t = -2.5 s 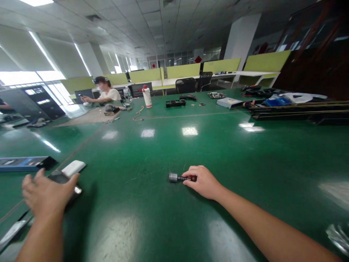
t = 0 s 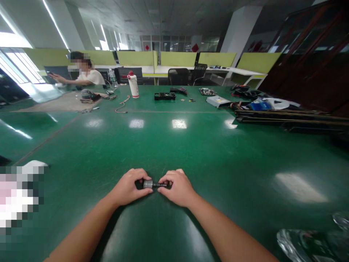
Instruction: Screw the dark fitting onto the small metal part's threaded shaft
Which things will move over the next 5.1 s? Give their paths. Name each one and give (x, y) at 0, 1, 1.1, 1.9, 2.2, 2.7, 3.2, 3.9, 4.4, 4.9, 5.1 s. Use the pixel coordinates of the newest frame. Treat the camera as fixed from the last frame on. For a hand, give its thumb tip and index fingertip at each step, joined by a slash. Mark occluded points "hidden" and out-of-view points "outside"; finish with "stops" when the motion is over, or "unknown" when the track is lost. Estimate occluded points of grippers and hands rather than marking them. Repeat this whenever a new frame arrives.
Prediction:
gray metal part with threaded shaft: (149, 184) (150, 183) (150, 182) (152, 183) (153, 181) (153, 182) (154, 182) (154, 179) stops
small dark fitting: (161, 185) (166, 185) (170, 183) (165, 184) (163, 183) (162, 182) (163, 183) (167, 181) (169, 180) (176, 176) (174, 177)
left hand: (152, 191)/(150, 184) (151, 190)/(151, 182) (152, 189)/(151, 183) (153, 191)/(151, 183) (153, 189)/(152, 182) (153, 187)/(153, 181) (154, 188)/(153, 181) (156, 186)/(156, 176) (156, 185)/(156, 179) (155, 183)/(155, 177) (155, 183)/(155, 177)
right hand: (158, 191)/(159, 186) (166, 188)/(163, 185) (169, 185)/(167, 184) (163, 189)/(158, 178) (161, 190)/(158, 182) (163, 188)/(158, 181) (162, 189)/(160, 183) (166, 184)/(164, 181) (168, 182)/(166, 181) (175, 178)/(175, 177) (173, 179)/(172, 178)

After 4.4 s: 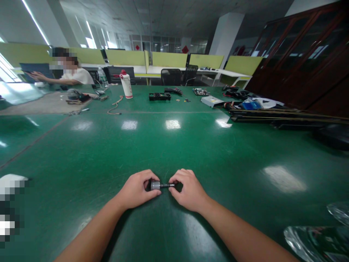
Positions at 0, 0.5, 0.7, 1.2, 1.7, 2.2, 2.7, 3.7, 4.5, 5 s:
small dark fitting: (173, 185) (179, 179) (178, 182) (170, 186) (167, 187) (167, 188) (169, 187) (176, 184) (171, 186) (170, 187)
right hand: (172, 188)/(170, 186) (179, 182)/(178, 181) (177, 184)/(176, 183) (173, 192)/(163, 178) (166, 193)/(163, 186) (167, 192)/(164, 188) (169, 191)/(167, 188) (176, 186)/(173, 185) (173, 189)/(167, 184) (170, 190)/(164, 181)

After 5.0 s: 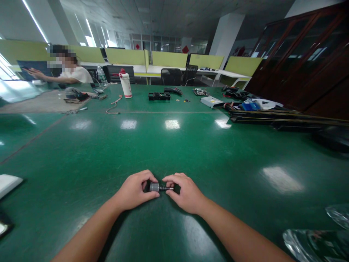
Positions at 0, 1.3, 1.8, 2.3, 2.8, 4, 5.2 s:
gray metal part with threaded shaft: (155, 187) (156, 188) (156, 185) (156, 184) (155, 183) (155, 180) (155, 172)
small dark fitting: (168, 188) (166, 189) (170, 185) (171, 185) (174, 182) (168, 181) (165, 170)
left hand: (158, 194)/(156, 186) (158, 193)/(156, 187) (158, 192)/(156, 186) (157, 190)/(156, 184) (157, 188)/(156, 182) (156, 185)/(156, 179) (156, 176)/(154, 171)
right hand: (168, 191)/(162, 183) (167, 193)/(164, 189) (169, 189)/(167, 186) (171, 187)/(168, 185) (173, 184)/(170, 183) (169, 188)/(163, 177) (163, 174)/(160, 170)

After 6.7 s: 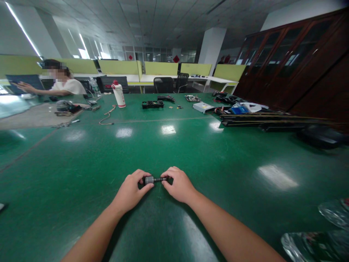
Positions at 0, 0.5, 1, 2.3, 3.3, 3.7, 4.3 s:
small dark fitting: (165, 178) (171, 174) (170, 176) (161, 183) (163, 182) (166, 182) (172, 179)
right hand: (164, 181)/(161, 179) (172, 177)/(168, 175) (170, 179)/(166, 177) (160, 187)/(157, 183) (163, 185)/(162, 183) (166, 184)/(164, 183) (170, 182)/(168, 182)

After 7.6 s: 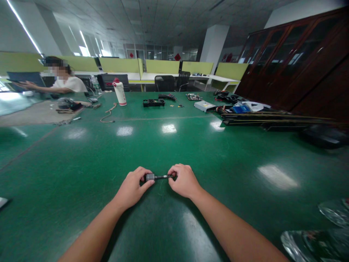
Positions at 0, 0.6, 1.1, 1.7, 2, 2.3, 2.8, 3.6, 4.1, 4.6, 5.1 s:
small dark fitting: (171, 175) (164, 179) (163, 180) (162, 181) (162, 180) (163, 181) (165, 180) (171, 178) (164, 179) stops
left hand: (154, 181)/(154, 177) (153, 182)/(154, 178) (154, 184)/(154, 179) (155, 184)/(156, 179) (156, 183)/(156, 180) (155, 183)/(156, 179) (155, 183)/(156, 179) (155, 182)/(156, 179) (155, 185)/(156, 179) (155, 185)/(156, 179) (156, 187)/(156, 176)
right hand: (171, 179)/(169, 177) (167, 183)/(162, 179) (163, 184)/(160, 178) (160, 182)/(158, 180) (161, 184)/(159, 181) (162, 184)/(160, 181) (163, 184)/(163, 181) (171, 181)/(171, 179) (164, 183)/(160, 179) (164, 183)/(161, 180) (161, 185)/(160, 182)

